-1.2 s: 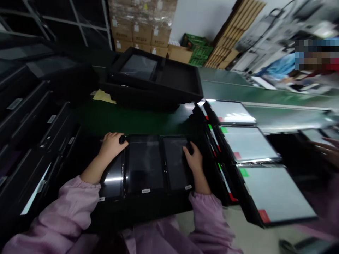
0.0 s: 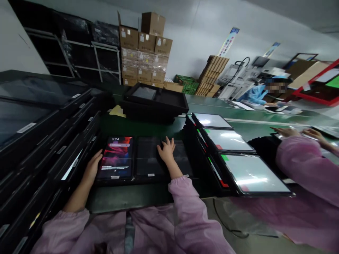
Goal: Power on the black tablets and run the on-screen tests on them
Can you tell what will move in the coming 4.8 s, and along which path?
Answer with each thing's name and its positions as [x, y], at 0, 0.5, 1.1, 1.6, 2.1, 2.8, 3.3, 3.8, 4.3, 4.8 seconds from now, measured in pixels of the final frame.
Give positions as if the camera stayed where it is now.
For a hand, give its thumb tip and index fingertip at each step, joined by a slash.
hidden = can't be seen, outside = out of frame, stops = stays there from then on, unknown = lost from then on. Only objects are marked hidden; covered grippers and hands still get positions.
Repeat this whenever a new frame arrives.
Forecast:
left hand: [102, 153]/[103, 148] [108, 146]/[108, 144] stops
right hand: [158, 146]/[160, 143] [160, 141]/[163, 140] [160, 139]/[162, 138] [163, 137]/[165, 135] [187, 145]/[195, 150] [160, 148]/[157, 150] [163, 152]/[162, 157] [162, 151]/[159, 154] [160, 152]/[157, 152] [180, 145]/[179, 149]

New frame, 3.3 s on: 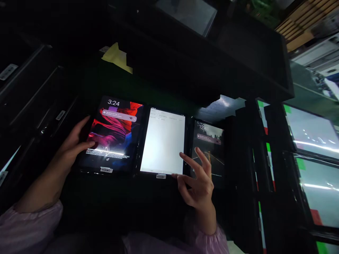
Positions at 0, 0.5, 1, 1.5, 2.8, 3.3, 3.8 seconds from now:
left hand: [98, 141]/[90, 115] [101, 145]/[92, 115] [90, 130]/[90, 117] [94, 136]/[88, 117] [99, 137]/[90, 116] [105, 165]/[88, 122] [102, 149]/[82, 116]
right hand: [181, 174]/[176, 182] [180, 172]/[172, 175] [174, 168]/[168, 164] [214, 164]/[207, 162] [184, 174]/[174, 170] [206, 172]/[193, 166] [220, 179]/[209, 178]

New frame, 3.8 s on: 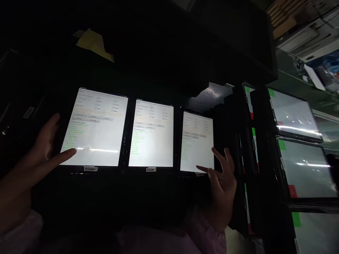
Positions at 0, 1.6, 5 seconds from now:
left hand: [82, 149]/[55, 114] [65, 149]/[61, 121] unknown
right hand: [208, 167]/[197, 167] [140, 175]/[131, 167] [221, 142]/[212, 135]

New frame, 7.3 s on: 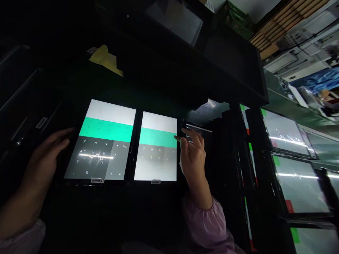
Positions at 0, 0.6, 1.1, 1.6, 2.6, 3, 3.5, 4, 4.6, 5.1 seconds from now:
left hand: [71, 139]/[74, 128] [73, 138]/[74, 127] [69, 137]/[74, 127] [71, 137]/[75, 127] [64, 139]/[75, 129] [70, 144]/[83, 135] [83, 149]/[83, 135] [89, 147]/[85, 132] [84, 146]/[85, 133] [82, 144]/[84, 133]
right hand: [183, 139]/[173, 139] [179, 142]/[169, 142] [172, 147]/[162, 148] [168, 147]/[159, 147] [170, 143]/[161, 142] [122, 145]/[118, 142] [128, 144]/[125, 145] [105, 163]/[99, 155] [125, 147]/[121, 141] [131, 144]/[126, 139]

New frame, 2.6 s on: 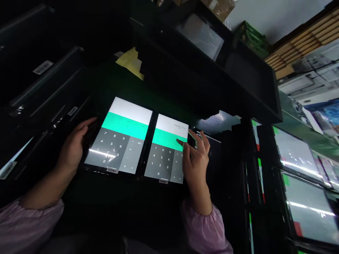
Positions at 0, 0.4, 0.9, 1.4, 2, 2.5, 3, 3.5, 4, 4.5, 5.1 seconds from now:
left hand: [88, 126]/[97, 119] [93, 132]/[103, 126] [103, 138]/[102, 126] [108, 137]/[105, 123] [105, 135]/[104, 125] [103, 133]/[104, 124] [102, 130]/[104, 121] [115, 111]/[111, 104] [108, 109]/[110, 102] [111, 111]/[111, 103] [107, 117]/[113, 105]
right hand: [183, 144]/[172, 142] [139, 139]/[134, 136] [144, 139]/[139, 140] [123, 153]/[117, 145] [140, 141]/[136, 136] [146, 140]/[141, 135] [186, 137]/[179, 132] [218, 143]/[205, 139] [214, 142]/[202, 143] [216, 143]/[204, 140] [165, 164]/[160, 162]

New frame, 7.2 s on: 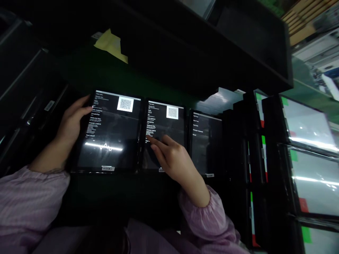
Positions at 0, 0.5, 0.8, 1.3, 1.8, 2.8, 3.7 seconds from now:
left hand: [94, 109]/[93, 94] [90, 108]/[92, 95] [92, 98]/[97, 88] [97, 101]/[99, 88] [94, 98]/[98, 85] [96, 111]/[101, 89] [85, 97]/[92, 87]
right hand: [153, 145]/[147, 135] [168, 136]/[161, 136] [166, 124]/[160, 118] [197, 116]/[188, 116] [206, 119]/[203, 136] [205, 122]/[195, 130] [203, 127]/[194, 128]

